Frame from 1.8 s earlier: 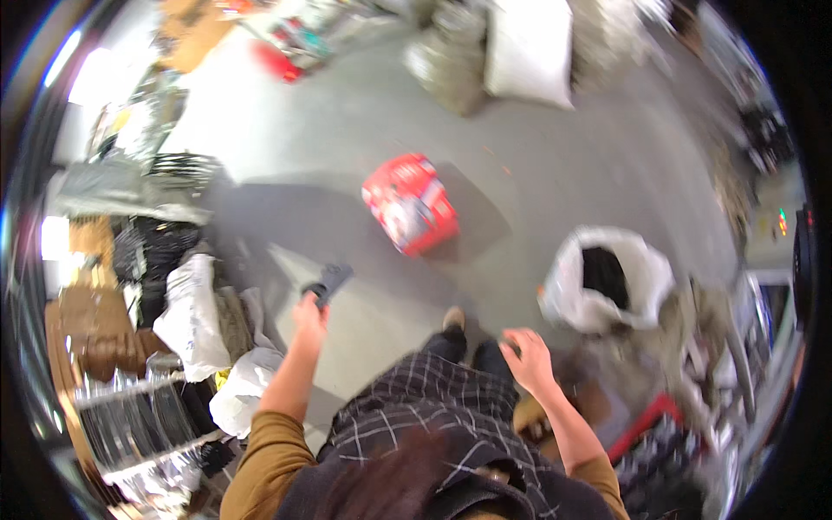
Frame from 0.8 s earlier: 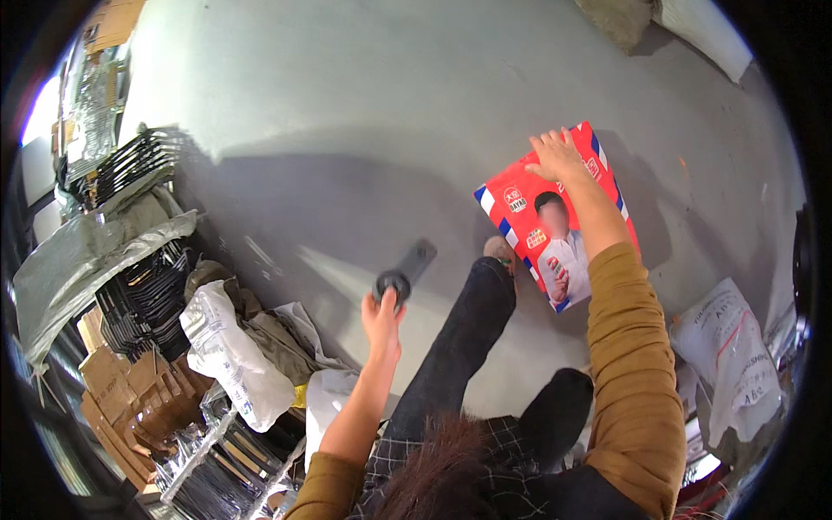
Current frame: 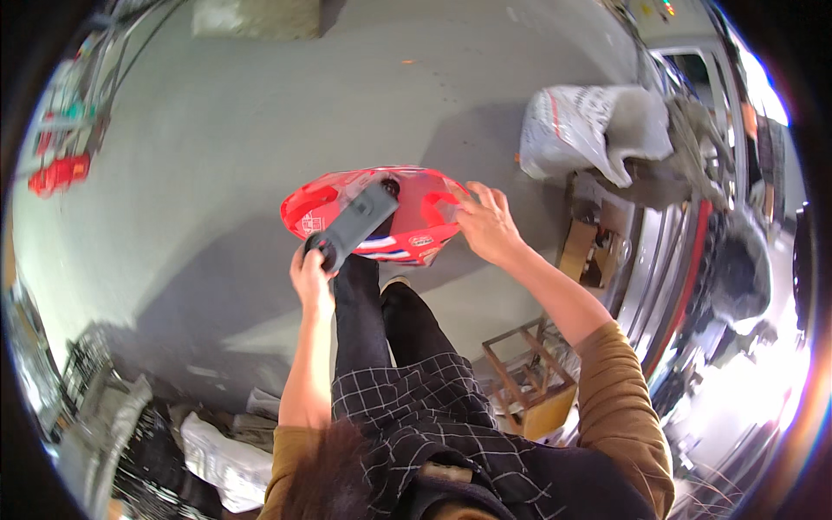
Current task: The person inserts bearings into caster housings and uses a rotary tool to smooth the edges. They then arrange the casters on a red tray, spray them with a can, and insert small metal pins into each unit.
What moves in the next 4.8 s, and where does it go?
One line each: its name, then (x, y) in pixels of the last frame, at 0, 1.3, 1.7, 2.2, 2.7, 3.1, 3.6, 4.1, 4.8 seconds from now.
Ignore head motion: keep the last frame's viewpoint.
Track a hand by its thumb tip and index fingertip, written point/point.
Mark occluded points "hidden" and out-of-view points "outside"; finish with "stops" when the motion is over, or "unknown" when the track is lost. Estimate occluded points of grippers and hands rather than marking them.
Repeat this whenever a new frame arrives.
red printed tote bag: (377, 214) (683, 243) (683, 243) (683, 243) (683, 243) hidden hidden hidden hidden
grey caster housing: hidden hidden hidden (718, 269) (687, 328) (686, 320) stops
grey caster housing: hidden hidden (705, 322) (705, 322) (705, 322) (705, 322) (671, 345) (670, 332) (679, 335)
grey caster housing: hidden hidden hidden (723, 258) (704, 240) (718, 254) (709, 300) (702, 307) (699, 322)
left hand: (321, 248)/(325, 237) (494, 146)/(505, 134) (639, 242)/(647, 231) (715, 252)/(718, 250) (700, 245)/(701, 214) (716, 259)/(715, 234) (703, 306)/(701, 280) (695, 314)/(695, 288) (693, 327)/(695, 306)
right hand: (463, 227)/(461, 221) (592, 280)/(606, 264) (674, 296)/(681, 311) (705, 273)/(708, 283) (676, 332)/(689, 315) (692, 324)/(696, 332) (657, 349)/(669, 357) (665, 328)/(671, 335) (686, 342)/(681, 347)

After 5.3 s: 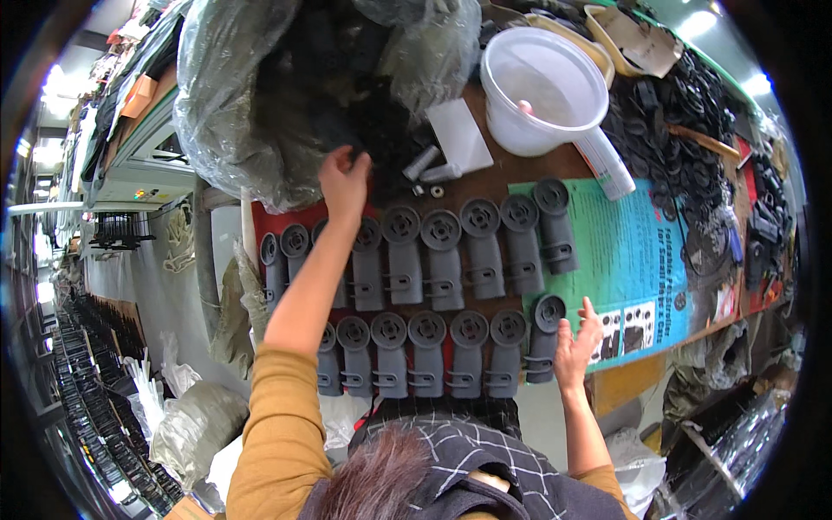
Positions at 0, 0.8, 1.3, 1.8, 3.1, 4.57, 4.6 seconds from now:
large clear plastic bag of parts: (318, 94) (318, 94) (318, 94) (318, 94) (318, 94) (265, 34) (264, 24)
grey caster housing: hidden (582, 267) (587, 234) (592, 230) (587, 238) stops
grey caster housing: hidden hidden hidden (309, 126) (568, 333) stops
grey caster housing: hidden hidden hidden (360, 129) (636, 236) (620, 232) (620, 232)
left hand: (368, 157)/(348, 151) (333, 55)/(296, 52) (310, 80)/(288, 83) (329, 149)/(329, 146) (572, 280)/(589, 245) (144, 76)/(155, 62) (145, 75)/(158, 59)
right hand: (555, 321)/(581, 297) (554, 310)/(564, 276) (600, 263)/(607, 249) (533, 274)/(537, 250) (653, 253)/(656, 256) outside outside

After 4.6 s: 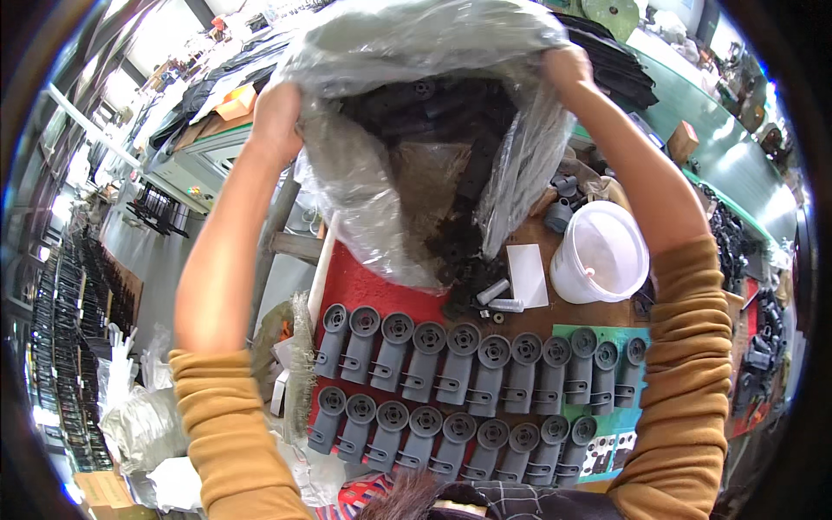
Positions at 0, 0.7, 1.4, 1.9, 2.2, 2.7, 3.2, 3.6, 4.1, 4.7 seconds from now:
large clear plastic bag of parts: (426, 130) (454, 169) (445, 206) stops
grey caster housing: hidden hidden hidden (505, 380) (648, 406) (652, 380) (647, 374) stops
grey caster housing: hidden hidden (409, 220) (474, 313) (506, 387) (508, 404) (583, 421) (593, 446) stops
left hand: (296, 104)/(310, 95) (378, 207)/(397, 194) (396, 222)/(397, 190) (458, 344)/(467, 275) (498, 418)/(491, 387) (517, 435)/(502, 408) (561, 452)/(564, 422) (421, 269)/(420, 256) (380, 182)/(369, 175) (391, 235)/(372, 199)
right hand: (552, 69)/(554, 68) (462, 116)/(460, 93) (437, 224)/(411, 192) (530, 356)/(514, 351) (628, 429)/(613, 415) (653, 388)/(654, 370) (584, 436)/(594, 418) (599, 448)/(612, 433) (561, 409)/(563, 396) (471, 248)/(478, 242)

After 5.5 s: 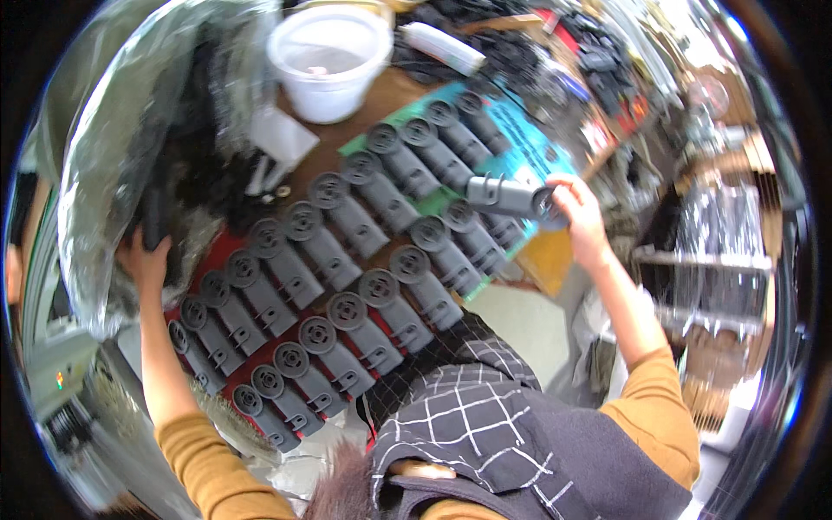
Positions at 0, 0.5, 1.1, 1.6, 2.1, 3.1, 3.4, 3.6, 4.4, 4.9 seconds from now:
grey caster housing: (515, 199) (515, 203) (532, 183) stops
grey caster housing: (155, 214) (259, 285) (549, 176) (525, 183) (553, 183) hidden hidden hidden hidden hidden
grey caster housing: hidden (314, 337) (507, 211) (503, 225) (529, 140) (498, 113) stops
grey caster housing: hidden hidden hidden hidden hidden hidden hidden hidden (382, 206) (439, 188)
left hand: (164, 239)/(138, 222) (319, 332)/(265, 318) (536, 249)/(504, 202) (517, 243)/(492, 204) (524, 170)/(499, 150) (210, 180)/(206, 184) (186, 121)/(160, 153) (177, 121)/(155, 140) (423, 226)/(396, 207) (479, 213)/(454, 202)
right hand: (549, 191)/(546, 174) (505, 178)/(500, 163) (545, 188)/(529, 178) (525, 204)/(531, 175) (542, 125)/(530, 120) (529, 145)/(526, 138) (553, 182)/(551, 175) (540, 185)/(537, 177) (550, 173)/(550, 156) (526, 99)/(526, 91)

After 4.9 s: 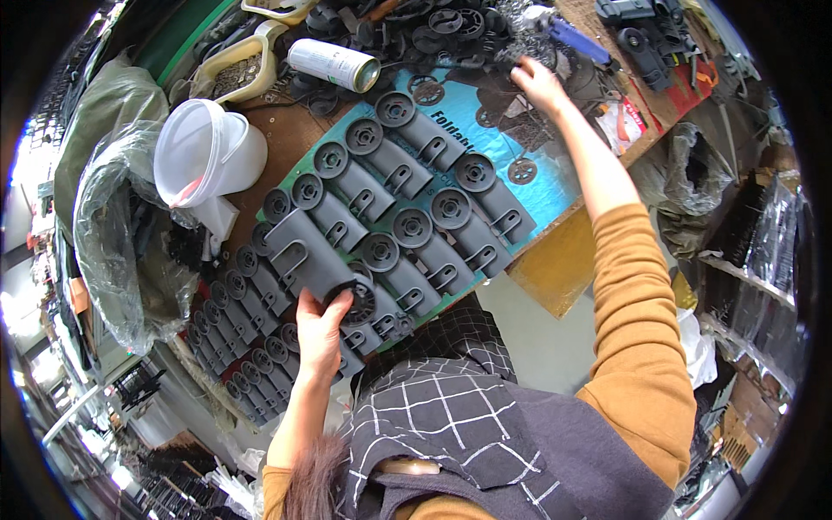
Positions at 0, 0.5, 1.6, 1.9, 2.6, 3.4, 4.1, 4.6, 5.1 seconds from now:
aerosol spray can: (333, 65) (333, 65) outside (453, 330) (491, 424) (618, 335) (468, 329) (458, 360) (485, 305)
grey caster housing: (316, 264) (509, 213) (530, 169) stops
left hand: (350, 293)/(336, 274) (451, 249)/(444, 210) (342, 332)/(338, 326) (326, 309)/(322, 300) (325, 351)/(321, 342) (352, 351)/(344, 328) (447, 399)/(414, 315) (448, 394)/(414, 331) (476, 353)/(443, 312)
right hand: (506, 78)/(513, 63) (540, 188)/(539, 163) (417, 60)/outside (499, 306)/(545, 223) (455, 440)/(546, 359) (467, 385)/(540, 303) (425, 370)/(470, 312) (473, 364)/(543, 295) (498, 274)/(551, 214)

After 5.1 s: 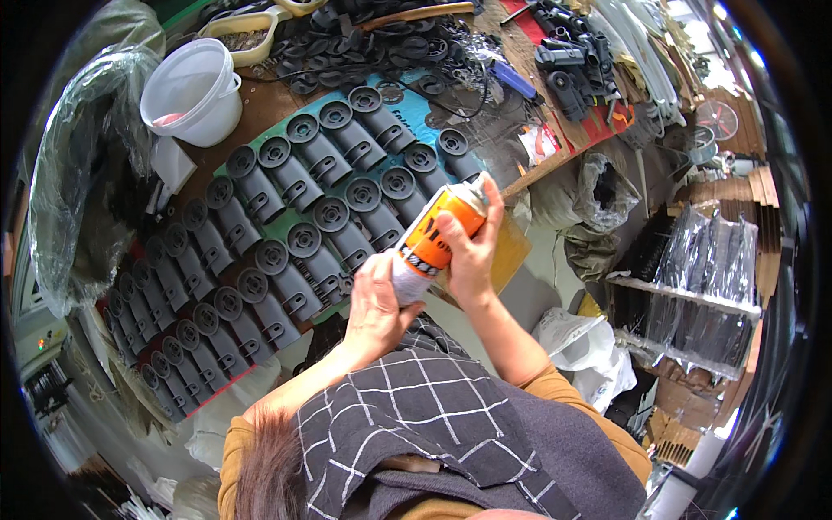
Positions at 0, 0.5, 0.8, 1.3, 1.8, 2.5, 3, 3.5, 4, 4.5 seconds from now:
aerosol spray can: (437, 242) (496, 178) (469, 187) (418, 213) (376, 248) (377, 285) (304, 295) (253, 318) (204, 345) (182, 362)
small black plastic gear: hidden hidden hidden hidden hidden hidden (232, 371) (180, 392) (157, 410) (155, 394)
left hand: (419, 309)/(397, 254) (374, 280)/(359, 256) (370, 276)/(353, 254) (336, 289)/(318, 271) (199, 378)/(188, 371) (362, 293)/(369, 277) (239, 373)/(232, 363) (183, 390)/(175, 384) (156, 407)/(153, 405) (150, 393)/(156, 393)
right hand: (450, 211)/(489, 174) (464, 163)/(462, 134) (441, 180)/(429, 145) (397, 213)/(372, 180) (350, 244)/(326, 208) (353, 263)/(341, 212) (295, 294)/(270, 260) (249, 326)/(224, 294) (209, 353)/(184, 329) (185, 368)/(162, 349)

